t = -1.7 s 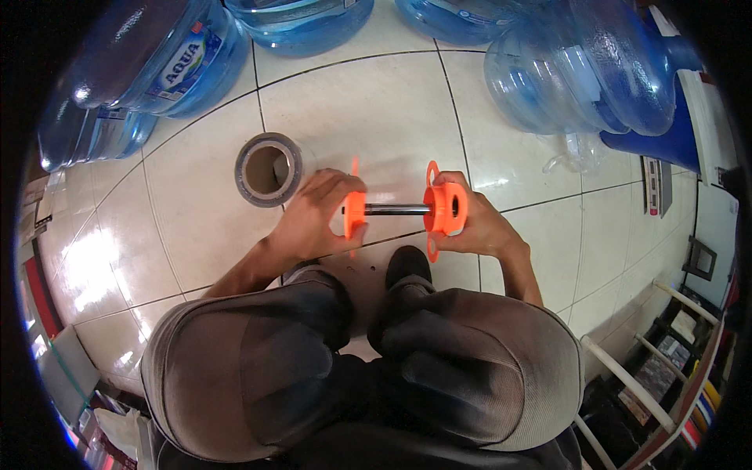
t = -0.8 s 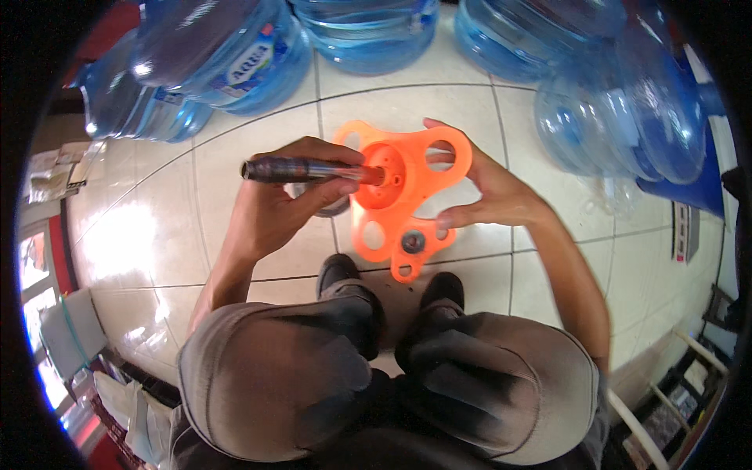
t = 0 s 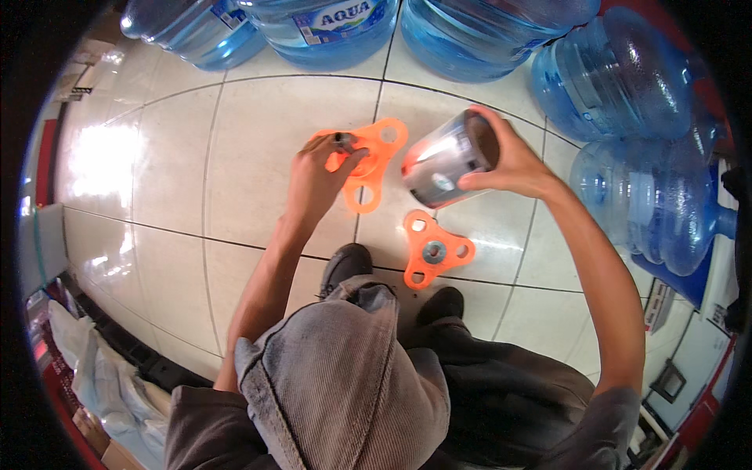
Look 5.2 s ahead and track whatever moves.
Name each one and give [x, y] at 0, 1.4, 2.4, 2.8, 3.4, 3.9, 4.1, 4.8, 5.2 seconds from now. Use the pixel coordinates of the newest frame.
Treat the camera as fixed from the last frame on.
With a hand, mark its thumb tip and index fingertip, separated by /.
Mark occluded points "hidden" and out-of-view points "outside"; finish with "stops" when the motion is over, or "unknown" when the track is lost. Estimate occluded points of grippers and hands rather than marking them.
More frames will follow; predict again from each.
roll of plastic sealing film: [451, 157] [485, 154] [473, 169] [495, 156] [508, 164] [504, 165] [448, 141] [359, 141] [339, 176]
orange flange with metal spindle: [362, 159] [438, 174] [485, 186] [499, 164] [505, 173] [495, 175] [486, 179] [412, 144] [388, 164]
left hand: [361, 156]/[351, 149] [447, 186]/[452, 155] [456, 199]/[455, 136] [480, 199]/[471, 130] [496, 168]/[500, 156] [495, 164]/[499, 153] [392, 101]/[403, 100] [330, 162]/[332, 147] [336, 183]/[336, 172]
right hand: [465, 186]/[471, 107] [479, 212]/[489, 116] [490, 202]/[464, 136] [504, 187]/[489, 127] [501, 195]/[510, 130] [508, 173]/[508, 130] [521, 146]/[496, 148] [378, 150]/[403, 134] [350, 180]/[397, 152]

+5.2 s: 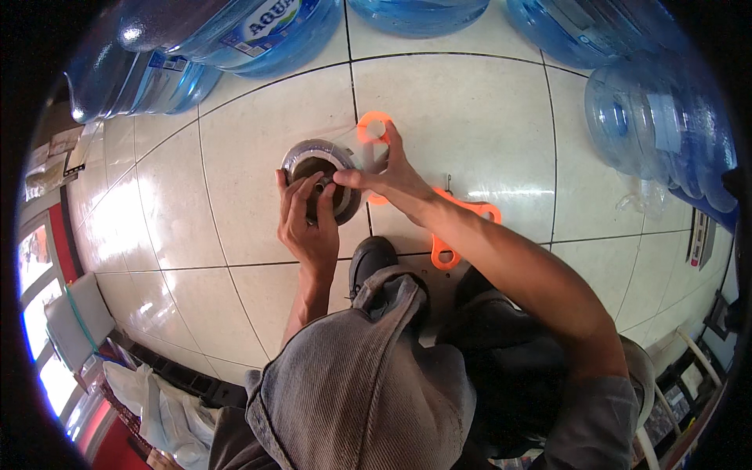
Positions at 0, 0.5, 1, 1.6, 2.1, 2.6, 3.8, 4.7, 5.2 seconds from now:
roll of plastic sealing film: [327, 179] [337, 166] [350, 155] [384, 166] [374, 170] [373, 181] [358, 147] [376, 175] [395, 192]
orange flange with metal spindle: [374, 150] [354, 161] [351, 160] [376, 167] [366, 168] [373, 184] [363, 158] [427, 197] [437, 153]
left hand: [326, 187]/[321, 176] [342, 180]/[333, 164] [339, 164]/[308, 131] [370, 135]/[363, 119] [353, 131]/[354, 121] [344, 134]/[342, 129] [356, 205]/[304, 168] [336, 190]/[348, 168] [364, 183]/[366, 201]
right hand: [338, 179]/[388, 131] [360, 161]/[388, 127] [373, 141]/[375, 109] [394, 131]/[397, 121] [376, 129]/[379, 118] [372, 136]/[379, 128] [414, 115]/[393, 113] [362, 167]/[354, 155] [370, 208]/[370, 199]

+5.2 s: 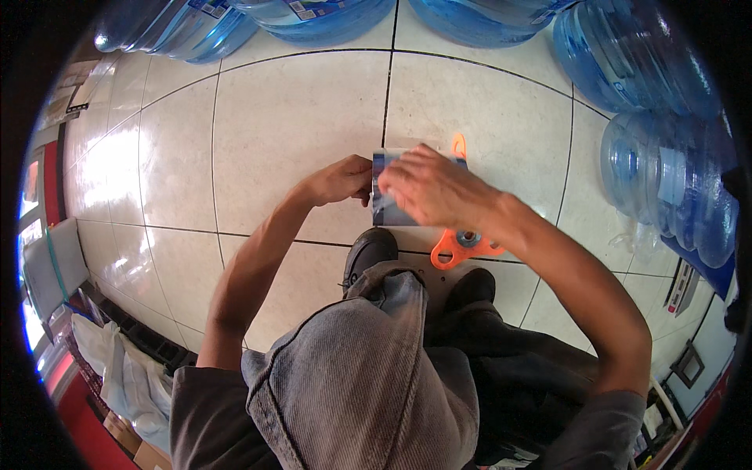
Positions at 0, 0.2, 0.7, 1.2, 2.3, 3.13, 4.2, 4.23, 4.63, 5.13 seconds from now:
roll of plastic sealing film: [414, 188] [418, 189] [408, 198] [402, 213] [391, 178] [412, 178] [363, 185] [363, 185] [352, 167] [350, 171]
orange flange with metal spindle: [459, 159] [466, 174] [441, 159] [450, 178] [451, 181] [474, 190] [571, 159] [568, 157] [554, 157] [530, 167]
clear plastic wrapper: hidden hidden [416, 225] [380, 243] [451, 209] [473, 172] [561, 160] [560, 159] [583, 171] [604, 211]
left hand: [381, 173]/[379, 191] [380, 182]/[380, 191] [390, 202]/[383, 197] [380, 214]/[389, 205] [339, 167]/[351, 156] [374, 191]/[381, 176] [337, 188]/[332, 176] [340, 189]/[332, 177] [385, 194]/[369, 168] [534, 242]/[544, 176]
right hand: [390, 199]/[390, 189] [409, 213]/[406, 207] [443, 224]/[439, 210] [416, 261]/[417, 250] [486, 217]/[491, 213] [488, 216]/[494, 190] [554, 172]/[551, 161] [554, 174]/[553, 162] [592, 179]/[592, 175] [650, 209]/[648, 194]

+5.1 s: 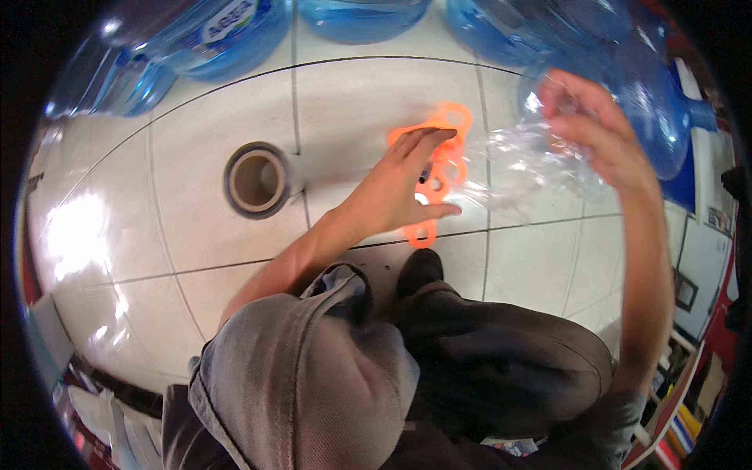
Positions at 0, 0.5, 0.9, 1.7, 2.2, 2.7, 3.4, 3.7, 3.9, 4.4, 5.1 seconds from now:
roll of plastic sealing film: [261, 181] [267, 176] [311, 165] [453, 76] [437, 93] [461, 121] [453, 121] [417, 87] [411, 79] [414, 94] [411, 88]
orange flange with metal spindle: [439, 137] [433, 145] [435, 143] [437, 136] [439, 121] [439, 121] [445, 115] [405, 95] [398, 89] [408, 93] [416, 121]
clear plastic wrapper: [529, 159] [563, 179] [576, 188] stops
left hand: [451, 202]/[442, 138] [284, 206]/[266, 194] [308, 206]/[291, 178] [426, 130]/[425, 91] [411, 148]/[429, 117] [438, 140]/[441, 112] [445, 120]/[452, 101] [390, 81]/[396, 63] [391, 75]/[395, 56] [401, 91]/[410, 72] [394, 89]/[392, 73]
right hand: [552, 128]/[547, 116] [533, 178]/[539, 139] [437, 168]/[439, 129] [416, 130]/[423, 118] [472, 135]/[492, 102] [466, 112]/[461, 98] [459, 114]/[456, 109] [447, 95]/[452, 74] [403, 106]/[432, 35] [405, 115]/[410, 54] [421, 159]/[449, 110]

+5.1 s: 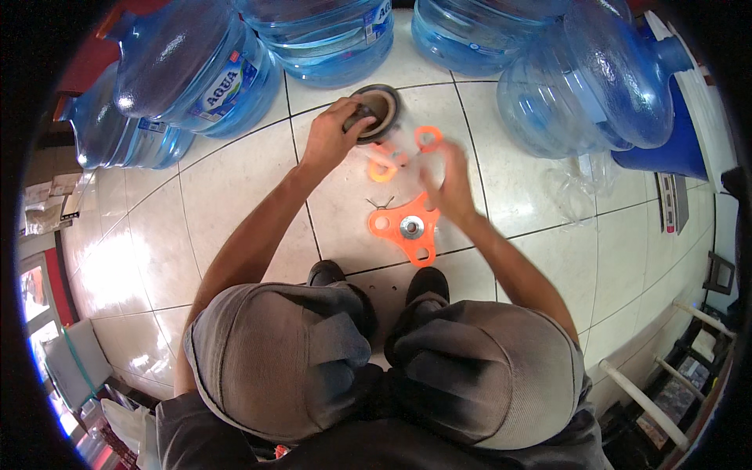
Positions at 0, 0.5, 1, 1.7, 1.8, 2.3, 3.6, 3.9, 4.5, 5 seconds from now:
roll of plastic sealing film: [380, 121] [394, 130] [384, 147] [370, 151] [369, 150] [381, 143] [409, 168] [409, 168] [387, 165] [383, 165]
orange flange with metal spindle: [396, 149] [411, 147] [382, 144] [363, 177] [364, 174] [370, 160] [386, 182] [385, 183] [393, 160] [386, 161]
orange three-lobed flange: [411, 227] [436, 222] [492, 174] [365, 131] [366, 130] [393, 118] [428, 149] [433, 148] [384, 161] [379, 160]
left hand: [369, 125]/[365, 110] [375, 129]/[371, 117] [381, 156]/[382, 141] [382, 150]/[376, 118] [380, 149]/[372, 116] [384, 184]/[357, 137] [397, 198]/[383, 163] [399, 199]/[384, 166] [386, 177]/[371, 144] [381, 172]/[358, 142]
right hand: [405, 183]/[424, 133] [422, 243]/[425, 198] [505, 163]/[468, 130] [362, 157]/[355, 93] [359, 154]/[357, 92] [377, 131]/[387, 79] [441, 207]/[426, 108] [439, 186]/[435, 103] [392, 184]/[401, 120] [392, 163]/[393, 131]

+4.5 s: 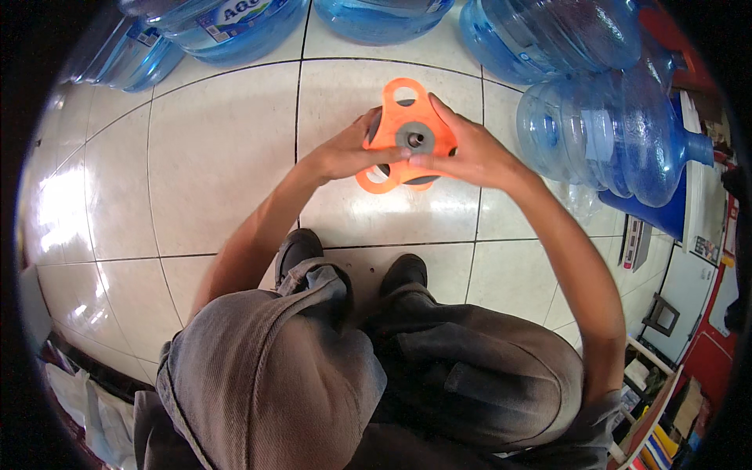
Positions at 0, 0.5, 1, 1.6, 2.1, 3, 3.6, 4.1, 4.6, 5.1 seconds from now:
roll of plastic sealing film: [409, 143] [404, 142] [400, 138] [395, 161] [397, 163] [401, 171] [415, 171] [430, 162] [432, 172] [440, 198]
orange flange with metal spindle: [416, 140] [407, 138] [405, 161] [408, 179] [419, 187] [389, 165] [404, 164] [434, 186] [440, 195] [463, 213]
orange three-lobed flange: [412, 139] [405, 138] [391, 136] [380, 136] [396, 156] [408, 168] [420, 166] [428, 137] [430, 166] [427, 187]
left hand: [410, 157]/[390, 114] [403, 149]/[378, 108] [403, 170]/[401, 108] [390, 162]/[384, 107] [392, 198]/[403, 129] [378, 210]/[421, 146] [405, 212]/[434, 141] [405, 183]/[433, 120] [413, 210]/[440, 146] [420, 234]/[431, 161]
right hand: [416, 166]/[436, 101] [422, 145]/[422, 109] [404, 146]/[404, 105] [396, 203]/[432, 143] [408, 201]/[423, 154] [404, 205]/[425, 155] [407, 210]/[436, 162] [324, 206]/[323, 176] [339, 227]/[339, 216] [345, 246]/[350, 232]

